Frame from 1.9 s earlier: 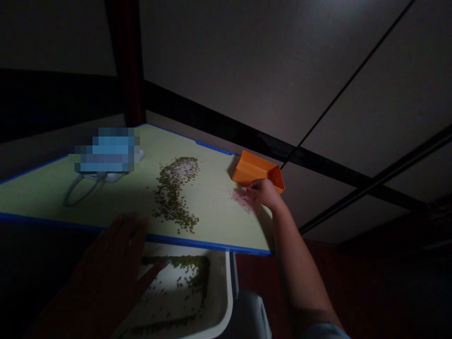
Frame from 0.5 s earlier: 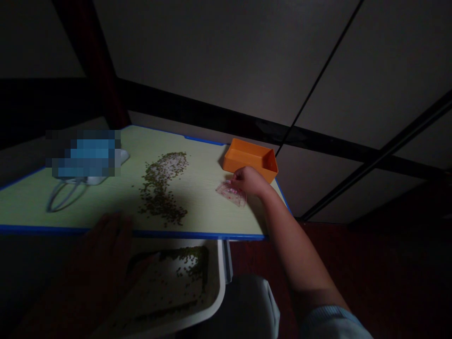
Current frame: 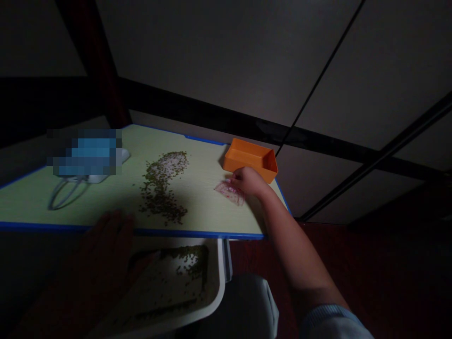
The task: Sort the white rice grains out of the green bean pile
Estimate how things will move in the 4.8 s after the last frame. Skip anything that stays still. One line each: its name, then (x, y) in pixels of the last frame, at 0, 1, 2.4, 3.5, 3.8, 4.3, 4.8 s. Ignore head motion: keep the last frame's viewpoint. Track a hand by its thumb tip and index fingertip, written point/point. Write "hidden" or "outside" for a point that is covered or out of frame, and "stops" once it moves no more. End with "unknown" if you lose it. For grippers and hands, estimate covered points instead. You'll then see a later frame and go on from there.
clear pink plastic protractor: (229, 191) (229, 192) (226, 192) (220, 186) (227, 184) (227, 178) (235, 165)
right hand: (230, 182)/(234, 186) (227, 182)/(232, 187) (225, 181)/(231, 187) (222, 175)/(227, 179) (229, 172)/(235, 177) (234, 165)/(237, 171) (242, 156)/(244, 163)

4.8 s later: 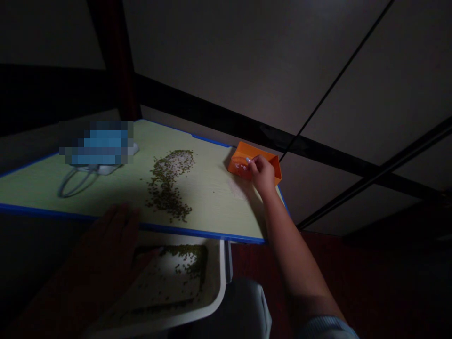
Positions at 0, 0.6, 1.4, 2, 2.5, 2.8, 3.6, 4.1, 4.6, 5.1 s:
clear pink plastic protractor: (241, 168) (232, 170) (219, 179) (232, 180) (248, 175) (250, 198) (238, 192) (234, 188) (256, 182) (249, 178)
right hand: (249, 160)/(250, 167) (234, 169)/(236, 170) (222, 179)/(224, 180) (232, 180)/(232, 179) (247, 168)/(247, 171) (256, 191)/(256, 195) (240, 186)/(239, 186) (237, 184)/(239, 186) (256, 178)/(258, 178) (250, 175)/(253, 178)

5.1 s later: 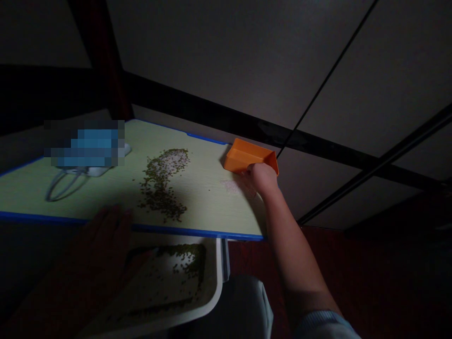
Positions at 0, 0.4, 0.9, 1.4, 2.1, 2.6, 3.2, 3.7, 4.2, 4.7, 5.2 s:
clear pink plastic protractor: (246, 175) (228, 185) (223, 182) (185, 188) (168, 200) (160, 203) (169, 208) (189, 204) (175, 209) (180, 212) (197, 197)
left hand: (150, 251)/(131, 213) (150, 252)/(131, 215) (149, 251)/(133, 216) (145, 256)/(134, 214) (142, 259)/(133, 215) (136, 261)/(133, 215) (135, 260)/(134, 215) (136, 262)/(132, 216) (139, 263)/(131, 216) stops
right hand: (246, 172)/(249, 175) (229, 175)/(231, 181) (227, 175)/(229, 180) (183, 179)/(191, 184) (161, 198)/(167, 197) (165, 199)/(160, 200) (177, 199)/(170, 206) (197, 193)/(192, 200) (181, 195)/(173, 196) (180, 202)/(184, 200) (200, 189)/(207, 191)

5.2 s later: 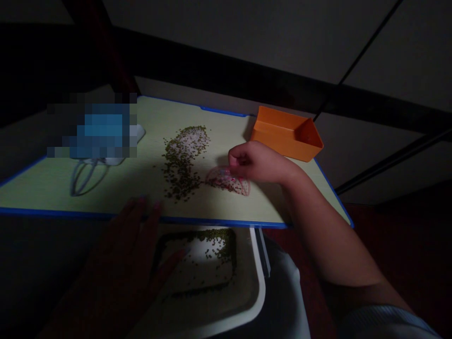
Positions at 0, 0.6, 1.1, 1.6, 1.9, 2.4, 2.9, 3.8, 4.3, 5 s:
clear pink plastic protractor: (227, 181) (250, 166) (248, 176) (265, 176) (267, 178) (251, 173) (253, 182) (260, 196) (258, 209) (265, 185)
left hand: (179, 253)/(160, 207) (178, 251)/(159, 207) (178, 250)/(160, 207) (179, 251)/(161, 206) (179, 251)/(160, 205) (181, 251)/(160, 205) (187, 247)/(161, 204) stops
right hand: (229, 171)/(238, 174) (252, 157)/(253, 159) (254, 166)/(250, 168) (269, 167)/(266, 170) (272, 172)/(270, 172) (256, 164)/(250, 166) (258, 171)/(253, 172) (262, 190)/(262, 188) (253, 208)/(256, 202) (268, 175)/(264, 177)

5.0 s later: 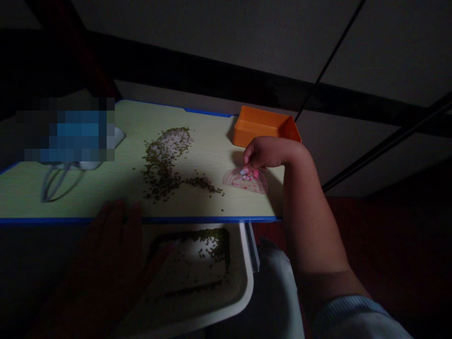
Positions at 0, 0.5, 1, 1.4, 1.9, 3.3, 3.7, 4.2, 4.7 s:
clear pink plastic protractor: (246, 182) (245, 186) (246, 188) (240, 196) (236, 198) (235, 196) (234, 199) (231, 179) (231, 175)
left hand: (170, 247)/(139, 204) (170, 247)/(140, 204) (168, 248)/(138, 206) (168, 247)/(137, 205) (171, 247)/(137, 207) (169, 247)/(138, 207) (168, 246)/(139, 208) (153, 241)/(132, 209) (152, 243)/(133, 206)
right hand: (248, 172)/(246, 174) (246, 177)/(244, 180) (243, 181)/(244, 183) (239, 192)/(239, 191) (236, 194)/(239, 193) (230, 193)/(236, 193) (230, 195)/(234, 194) (224, 169)/(231, 174) (222, 166)/(231, 170)

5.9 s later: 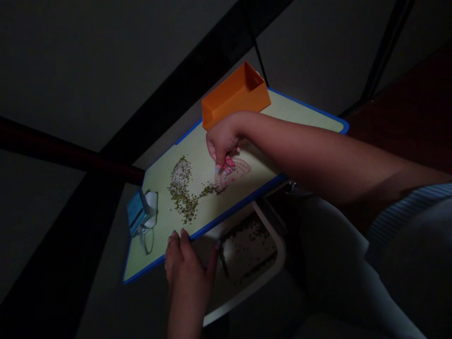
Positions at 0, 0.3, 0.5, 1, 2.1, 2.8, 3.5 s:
clear pink plastic protractor: (232, 173) (235, 170) (236, 169) (231, 176) (244, 171) (245, 189) (242, 182)
right hand: (214, 170)/(225, 169) (215, 168)/(226, 167) (218, 163)/(229, 163) (212, 171)/(221, 171) (218, 154)/(237, 160) (230, 186)/(238, 183) (231, 181)/(240, 174)

